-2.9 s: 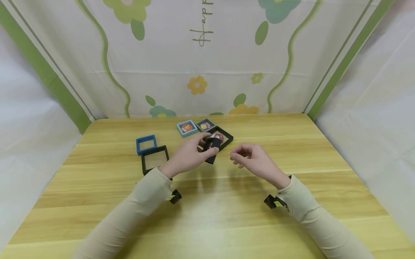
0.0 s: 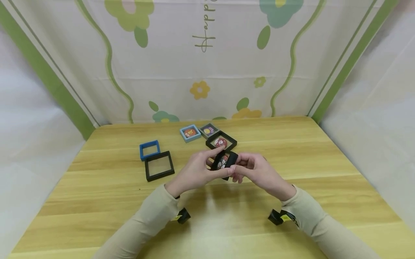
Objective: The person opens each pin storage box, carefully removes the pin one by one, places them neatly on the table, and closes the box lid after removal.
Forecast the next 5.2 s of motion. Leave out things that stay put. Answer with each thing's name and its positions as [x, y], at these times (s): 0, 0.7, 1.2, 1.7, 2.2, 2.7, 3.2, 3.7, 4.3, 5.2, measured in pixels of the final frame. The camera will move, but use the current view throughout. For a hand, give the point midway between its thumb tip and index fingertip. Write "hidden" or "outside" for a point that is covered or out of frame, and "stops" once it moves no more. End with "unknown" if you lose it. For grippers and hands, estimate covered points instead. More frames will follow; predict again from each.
left hand: [230, 158] [230, 158] [230, 158] [230, 159] [230, 160] [231, 160] [226, 160] [221, 159] stops
right hand: [230, 171] [231, 171] [233, 171] [232, 170] [231, 171] [231, 171] [226, 171] [225, 159] [226, 164] [226, 164]

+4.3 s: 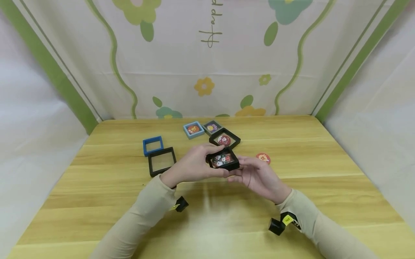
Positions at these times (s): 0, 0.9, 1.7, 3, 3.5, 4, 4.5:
left hand: [227, 160] [229, 159] [229, 154] [223, 149] [222, 144] [223, 145] [228, 149]
right hand: [231, 161] [232, 161] [233, 161] [229, 165] [231, 162] [241, 151] [233, 162]

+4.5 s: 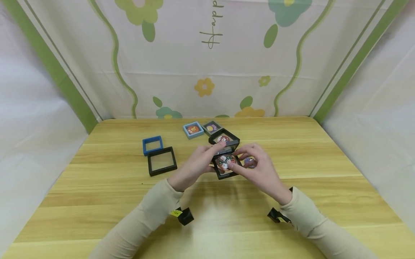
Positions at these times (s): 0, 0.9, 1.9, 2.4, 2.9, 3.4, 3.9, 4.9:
small black pin box: [226, 160] [225, 163] [220, 155] [220, 156] [220, 156] [221, 157] [223, 160] [191, 126]
dark round cartoon pin: [226, 164] [229, 165] [250, 145] [251, 160] [262, 175] [266, 173] stops
left hand: [227, 149] [227, 147] [218, 140] [219, 140] [219, 143] [220, 143] [223, 145] [190, 111]
right hand: [232, 161] [233, 167] [255, 147] [253, 158] [262, 171] [269, 172] [266, 166] [258, 169]

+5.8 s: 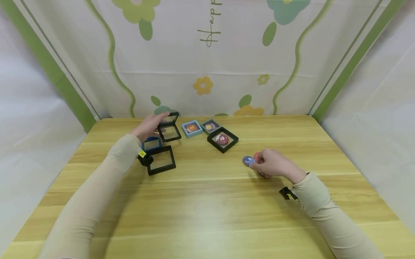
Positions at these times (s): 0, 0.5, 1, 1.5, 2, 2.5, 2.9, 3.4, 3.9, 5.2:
small black pin box: [169, 128] [167, 128] [169, 133] [171, 134] [172, 135] [174, 135] [173, 133] [172, 133] [172, 133] hidden
left hand: [165, 114] [163, 115] [167, 118] [172, 123] [171, 125] [171, 128] [171, 131] [170, 132] [169, 133] [193, 131]

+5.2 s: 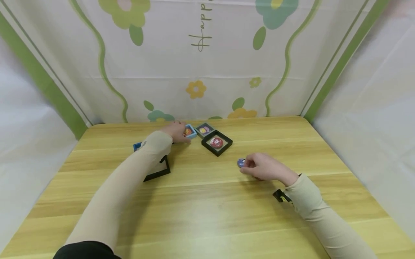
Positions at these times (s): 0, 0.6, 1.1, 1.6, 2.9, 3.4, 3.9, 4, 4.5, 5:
light blue box with orange pin: [188, 132] [188, 132] [187, 131] [188, 129] [213, 150] [217, 153] [217, 155] stops
left hand: [187, 134] [187, 136] [187, 132] [189, 129] [213, 151] [217, 153] [220, 156] [222, 157] stops
right hand: [244, 173] [244, 174] [244, 174] [243, 172] [227, 159] [226, 168] [223, 164] [223, 164] [223, 164] [224, 160]

